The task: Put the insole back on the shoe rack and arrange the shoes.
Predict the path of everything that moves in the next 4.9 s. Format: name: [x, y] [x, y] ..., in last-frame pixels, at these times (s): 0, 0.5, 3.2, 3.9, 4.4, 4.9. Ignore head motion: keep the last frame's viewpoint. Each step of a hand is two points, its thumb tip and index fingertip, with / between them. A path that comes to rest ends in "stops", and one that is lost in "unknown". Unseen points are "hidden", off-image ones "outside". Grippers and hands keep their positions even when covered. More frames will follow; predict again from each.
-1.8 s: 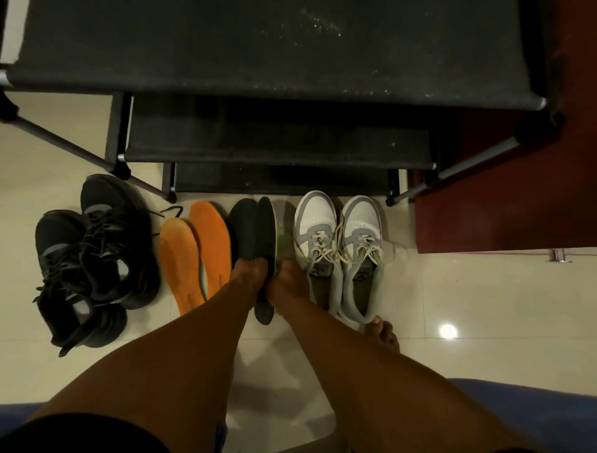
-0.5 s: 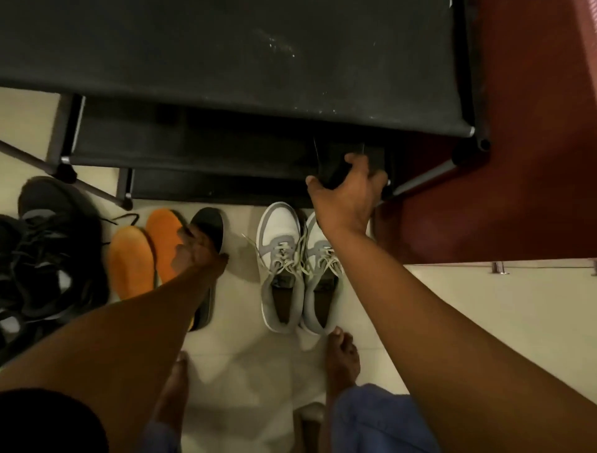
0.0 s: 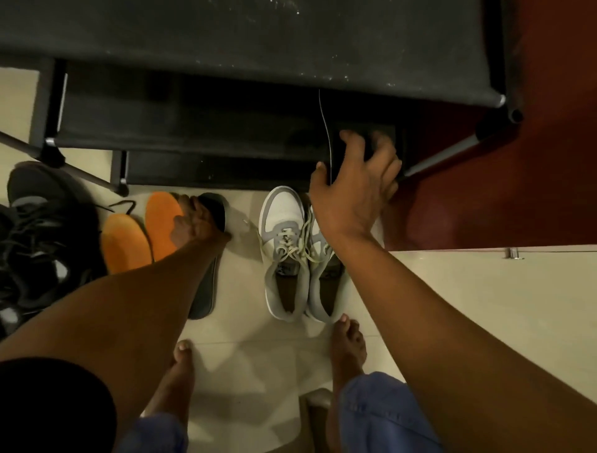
black insole: [349, 126] [362, 138] stops
orange insole: [162, 232] [162, 232] [178, 261] [205, 248] [178, 204] [185, 173]
orange insole: [127, 255] [127, 255] [127, 255] [123, 275] [140, 272] [85, 240]
right hand: [321, 167]/[343, 139] [261, 255]/[260, 241] [227, 301]/[239, 290] [248, 289]/[249, 284] [220, 266]/[217, 259] [209, 228]/[210, 221]

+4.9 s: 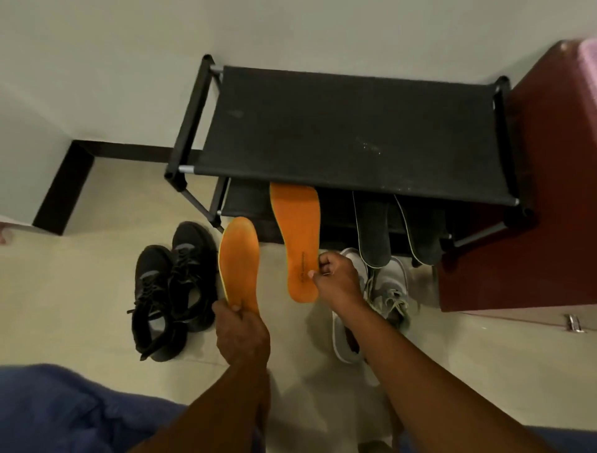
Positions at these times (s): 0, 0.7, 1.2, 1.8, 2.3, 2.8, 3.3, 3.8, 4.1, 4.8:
orange insole: [298, 235] [297, 211] [298, 205] stops
orange insole: [240, 272] [255, 204] stops
white and gray sneaker: [392, 299] [392, 299] [392, 299] [392, 299] [395, 313] [431, 344] outside hidden hidden outside
left hand: [232, 307]/[232, 308] [245, 210]/[247, 213] [245, 217]/[233, 216] [353, 342]/[356, 328] [379, 367]/[391, 340] [414, 345]/[417, 327] outside unknown
right hand: [308, 272]/[310, 267] [299, 243]/[300, 236] [313, 239]/[317, 240] [367, 341]/[396, 335] [395, 364]/[397, 352] [434, 359]/[427, 341] outside unknown

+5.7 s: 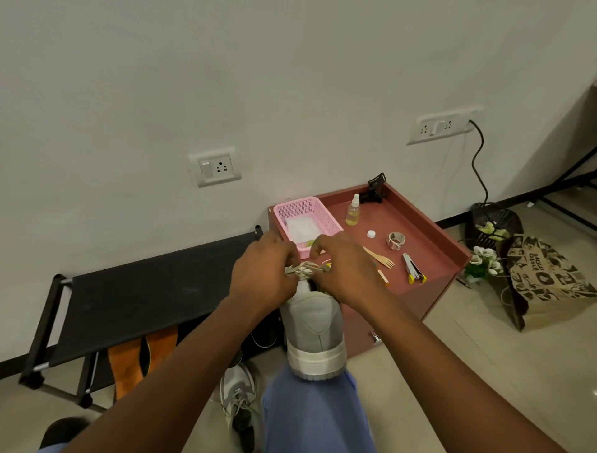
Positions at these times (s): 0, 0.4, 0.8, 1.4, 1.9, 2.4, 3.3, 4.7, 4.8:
left hand: [297, 272]/[296, 260] [288, 270]/[296, 273] [289, 271]/[293, 272] [317, 274]/[309, 257] [315, 264]/[306, 247] [298, 260]/[295, 249] [279, 278]/[284, 279] [316, 278]/[309, 270] [313, 293]/[315, 279]
right hand: [314, 276]/[311, 259] [305, 274]/[307, 267] [312, 283]/[310, 278] [320, 259]/[324, 264] [311, 252]/[313, 251] [316, 265]/[314, 268] [336, 274]/[334, 281] [326, 268]/[325, 266] [319, 269]/[317, 258]

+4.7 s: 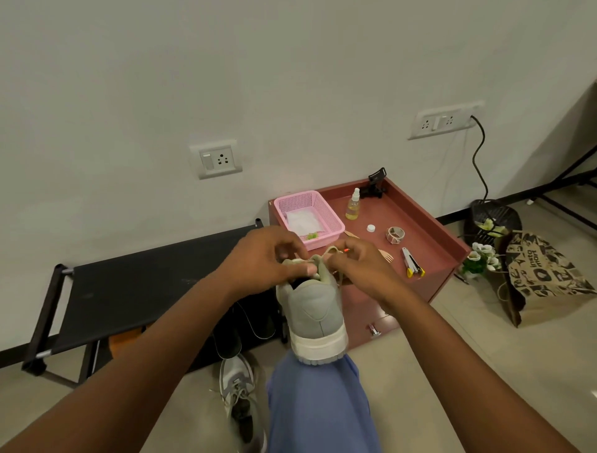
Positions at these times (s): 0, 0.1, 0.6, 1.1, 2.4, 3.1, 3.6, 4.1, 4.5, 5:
left hand: [316, 267]/[309, 260] [312, 282]/[314, 270] [310, 247]/[308, 243] [295, 250]/[296, 250] [278, 241]/[280, 243] [308, 246]/[302, 251] [294, 249]/[305, 252] [308, 241]/[290, 245] [301, 243]/[289, 248] [289, 263]/[291, 258]
right hand: [326, 258]/[324, 257] [319, 260]/[316, 248] [330, 253]/[319, 256] [306, 257]/[301, 256] [285, 257]/[284, 262] [296, 209]/[299, 208] [296, 273]/[302, 270] [319, 254]/[311, 247] [332, 259]/[326, 258] [330, 253]/[330, 259]

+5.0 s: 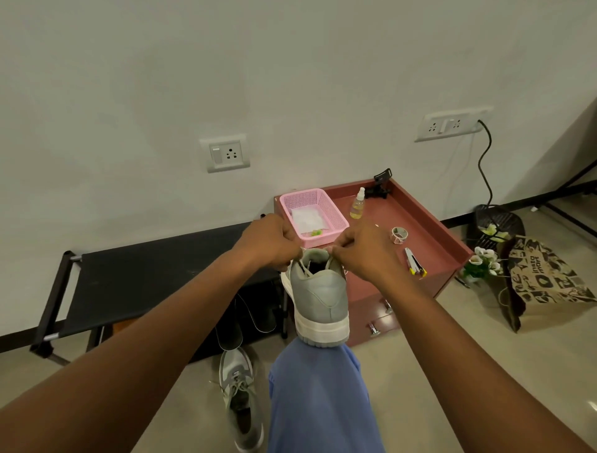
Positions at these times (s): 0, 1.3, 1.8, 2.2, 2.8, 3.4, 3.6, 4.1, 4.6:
left hand: [295, 256]/[297, 252] [316, 251]/[317, 240] [313, 245]/[319, 241] [317, 239]/[317, 238] [312, 236]/[312, 235] [306, 258]/[312, 236] [306, 251]/[300, 243] [313, 256]/[312, 257] [312, 258]/[304, 263]
right hand: [336, 249]/[335, 254] [334, 251]/[322, 238] [332, 251]/[323, 243] [332, 247]/[323, 246] [324, 255]/[312, 254] [311, 250]/[315, 242] [317, 249]/[318, 247] [322, 239]/[328, 248] [314, 239]/[330, 253]

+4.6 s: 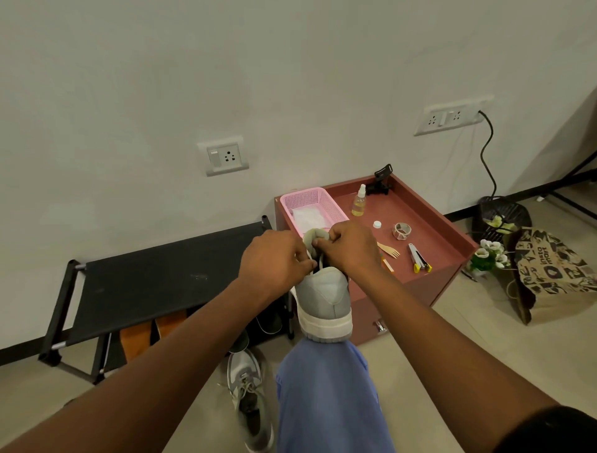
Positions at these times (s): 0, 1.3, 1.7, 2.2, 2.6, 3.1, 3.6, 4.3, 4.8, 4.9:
white and gray sneaker: [322, 288] [322, 288] [321, 289] [299, 279] [286, 365] [300, 416] [298, 397] stops
left hand: [314, 258]/[305, 263] [296, 245]/[297, 247] [302, 257]/[291, 251] [270, 266]/[262, 270] [241, 353]/[235, 352] [269, 384]/[266, 383] [275, 389]/[277, 384] [238, 398]/[228, 404] [220, 394]/[218, 396] [217, 395]/[216, 402]
right hand: [315, 238]/[332, 252] [323, 251]/[321, 257] [313, 245]/[336, 258] [289, 243]/[312, 248] [271, 338]/[281, 335] [285, 362]/[287, 365] [284, 382]/[293, 374] [256, 391]/[260, 393] [247, 369]/[249, 365] [246, 369]/[246, 362]

